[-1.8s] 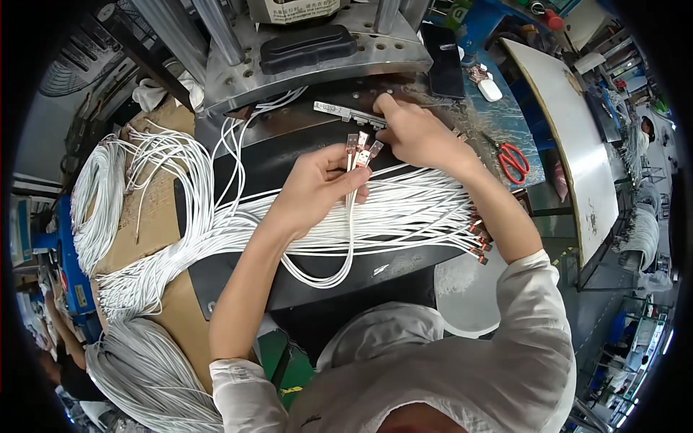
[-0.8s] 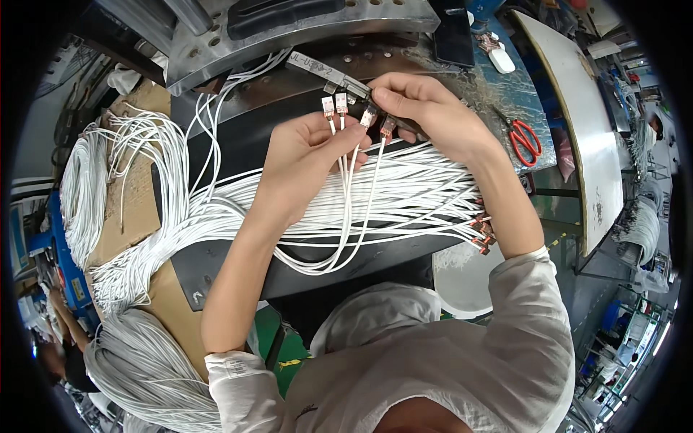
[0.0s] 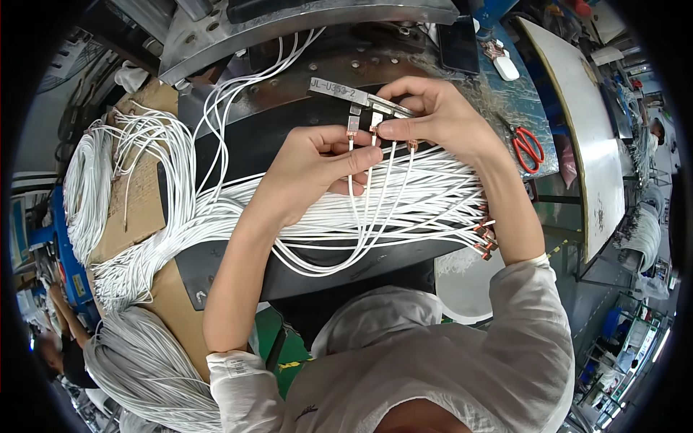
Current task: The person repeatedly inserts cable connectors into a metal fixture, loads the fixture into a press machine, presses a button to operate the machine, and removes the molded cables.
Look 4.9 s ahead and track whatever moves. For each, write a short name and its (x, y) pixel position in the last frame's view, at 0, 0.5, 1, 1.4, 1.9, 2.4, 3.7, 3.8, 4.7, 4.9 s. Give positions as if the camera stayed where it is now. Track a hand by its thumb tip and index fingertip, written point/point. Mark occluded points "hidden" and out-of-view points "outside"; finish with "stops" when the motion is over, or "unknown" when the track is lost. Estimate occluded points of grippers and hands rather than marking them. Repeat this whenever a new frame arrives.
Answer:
metal fixture bar: hidden hidden hidden hidden (318, 71) (330, 63) stops
bunch of four white cables: (360, 249) (375, 234) (382, 201) (382, 201) (382, 201) (382, 201) (327, 140) (318, 144) (321, 138) (321, 138)
bunch of four white cables: (214, 110) (214, 110) (220, 110) (218, 110) (283, 166) (149, 144) hidden hidden hidden hidden
left hand: (380, 153)/(375, 151) (369, 146)/(358, 145) (312, 62)/(317, 29) (328, 65)/(319, 61) (292, 164)/(281, 168) (114, 188)/(109, 186) (341, 57)/(323, 61) (334, 63)/(315, 63) (327, 297)/(324, 286) (330, 300)/(327, 289)
right hand: (384, 130)/(377, 109) (390, 113)/(379, 93) (352, 3)/outside (354, 12)/(358, 0) (370, 63)/(381, 53) (449, 119)/(443, 112) outside (357, 2)/outside (370, 134)/(362, 82) (344, 39)/outside

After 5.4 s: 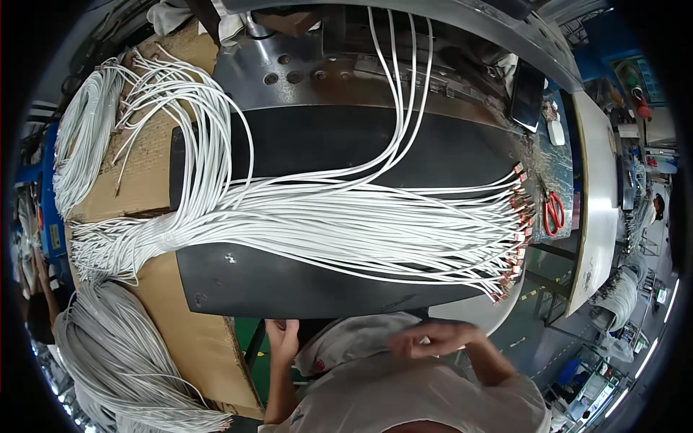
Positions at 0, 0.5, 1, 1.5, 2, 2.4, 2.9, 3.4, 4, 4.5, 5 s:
black cloth-covered chair: hidden hidden hidden (312, 321) (319, 321) (330, 328) (325, 318) (335, 314) (336, 313) (328, 308) (357, 298)
left hand: (291, 310)/(286, 296) (277, 296)/(272, 281) (277, 298)/(273, 281) (305, 330)/(306, 323) (310, 324)/(311, 321) (321, 355)/(320, 355) (306, 324)/(294, 325) (312, 308)/(298, 310) (292, 304)/(282, 299) (272, 295)/(268, 294) (296, 313)/(280, 312)
right hand: (409, 360)/(392, 351) (447, 279)/(428, 262) (374, 306)/(358, 295) (332, 329)/(324, 296) (339, 332)/(326, 306) (347, 290)/(339, 263) (328, 294)/(320, 272) (337, 279)/(329, 261) (283, 274)/(275, 260) (319, 283)/(309, 272) (319, 280)/(317, 266)

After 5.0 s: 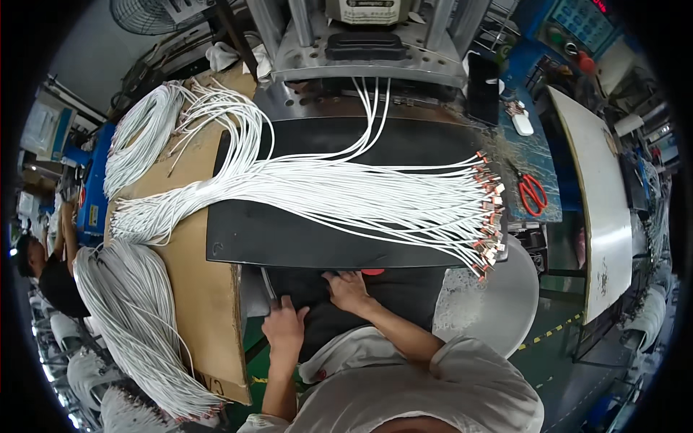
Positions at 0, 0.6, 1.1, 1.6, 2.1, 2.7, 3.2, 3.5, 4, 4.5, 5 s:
bunch of four white cables: (363, 145) (363, 145) (363, 145) (363, 145) (367, 130) (288, 96) stops
bunch of four white cables: hidden hidden hidden hidden hidden (361, 173) (369, 151) (375, 127) (367, 139) (426, 139) (342, 231)
black cloth-covered chair: (363, 303) (356, 296) (352, 266) (357, 272) (351, 290) (360, 306) (353, 298) stops
left hand: (301, 305)/(287, 302) (305, 354)/(305, 344) (339, 278)/(337, 272) (340, 282)/(338, 277) (391, 161)/(391, 155) (347, 178)/(344, 172) (349, 153)/(350, 142) (328, 132)/(323, 126) (336, 143)/(330, 140) (411, 138)/(417, 153) (392, 143)/(399, 146)
right hand: (330, 286)/(329, 273) (407, 337)/(406, 329) (369, 292)/(371, 282) (342, 272)/(346, 262) (340, 253)/(344, 250) (360, 257)/(361, 254) (337, 317)/(323, 289) (440, 139)/(439, 123) (416, 162)/(422, 159) (505, 124)/(491, 126) (411, 114)/(418, 97)

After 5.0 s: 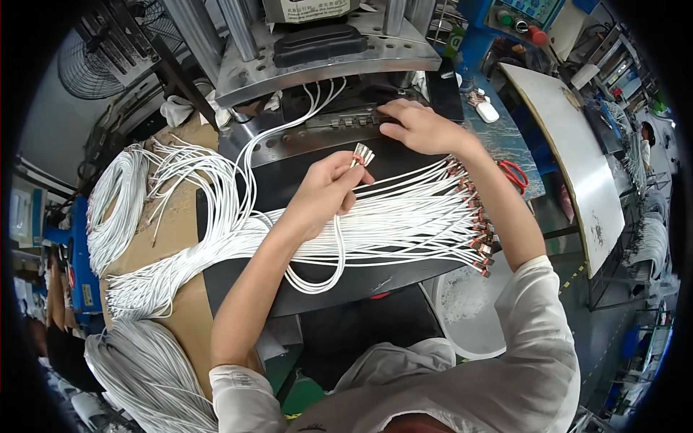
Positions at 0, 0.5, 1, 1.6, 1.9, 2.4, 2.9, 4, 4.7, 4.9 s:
metal fixture bar: (349, 120) (361, 136) (353, 133) (353, 138) (364, 134) (366, 141) (369, 150) (366, 153) (353, 142) hidden
bunch of four white cables: (338, 265) (356, 270) (357, 271) (361, 268) (364, 265) (370, 263) (385, 245) (387, 228) (369, 183) (348, 189)
left hand: (364, 168)/(371, 168) (369, 181)/(368, 174) (371, 175)/(367, 174) (368, 171)/(361, 174) (373, 181)/(364, 180) (373, 183)/(371, 181) (361, 177)/(354, 173) (249, 160)/(233, 138) (405, 193)/(380, 187) (372, 124)/(357, 127)
right hand: (375, 132)/(376, 112) (377, 155)/(386, 158) (374, 149)/(368, 159) (376, 155)/(368, 153) (382, 162)/(375, 145) (383, 163)/(377, 149) (387, 158)/(381, 144) (358, 121)/(357, 117) (381, 138)/(368, 134) (359, 71)/(359, 62)

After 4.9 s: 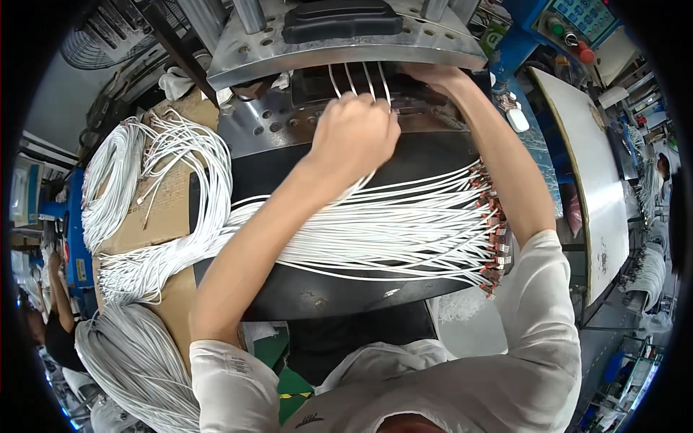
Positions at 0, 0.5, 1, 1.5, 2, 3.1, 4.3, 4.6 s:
bunch of four white cables: (360, 184) (356, 176) (351, 182) (351, 182) (351, 182) (351, 182) (351, 182) (352, 154)
black cloth-covered chair: (360, 328) (360, 328) (360, 328) (360, 328) (360, 328) (368, 360) (374, 329) (360, 329)
left hand: (396, 119)/(378, 120) (374, 102)/(356, 104) (299, 343)/(313, 338) (282, 319)/(273, 309) (288, 344)/(284, 340) (300, 391)/(305, 390) (329, 370)/(320, 364) (374, 190)/(383, 174)
right hand: (386, 56)/(386, 46) (379, 55)/(379, 31) (427, 363)/(405, 351) (456, 290)/(445, 284) (443, 325)/(443, 317) (449, 346)/(446, 332) (323, 302)/(323, 294) (323, 292)/(322, 282)

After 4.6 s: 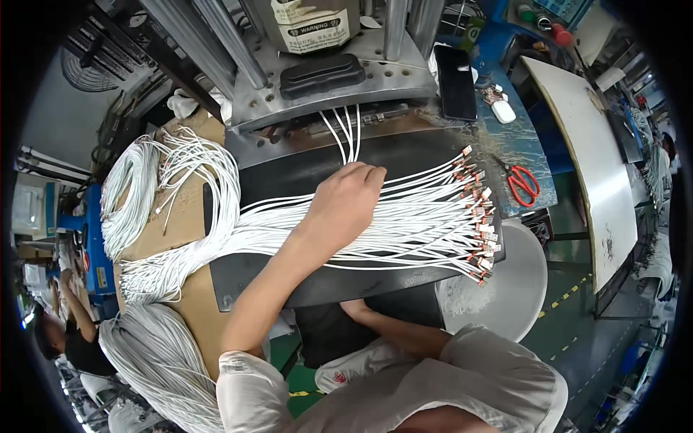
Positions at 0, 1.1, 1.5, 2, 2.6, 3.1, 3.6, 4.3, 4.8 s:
metal fixture bar: (363, 119) (363, 119) (363, 119) (364, 116) (366, 112) (373, 129) (381, 115) (351, 134) (350, 138)
bunch of four white cables: (349, 154) (280, 126) stops
bunch of four white cables: hidden (352, 184) (364, 170) (358, 111) (367, 250) (365, 258) (369, 256) (353, 243) (354, 248)
black cloth-covered chair: (368, 319) (371, 304) stops
left hand: (367, 185)/(374, 170) (331, 188)/(328, 184) (325, 181)/(324, 176) (283, 140)/(294, 145) (411, 160)/(417, 162) (384, 172)/(388, 166) (395, 171)/(392, 169) (364, 158)/(365, 163) (358, 158)/(358, 166)
right hand: (334, 284)/(333, 276) (361, 316)/(342, 296) (431, 161)/(426, 147) (434, 155)/(431, 151) (401, 132)/(400, 131) (395, 144)/(393, 126) (398, 130)/(391, 135) (371, 153)/(369, 148) (371, 160)/(371, 149)

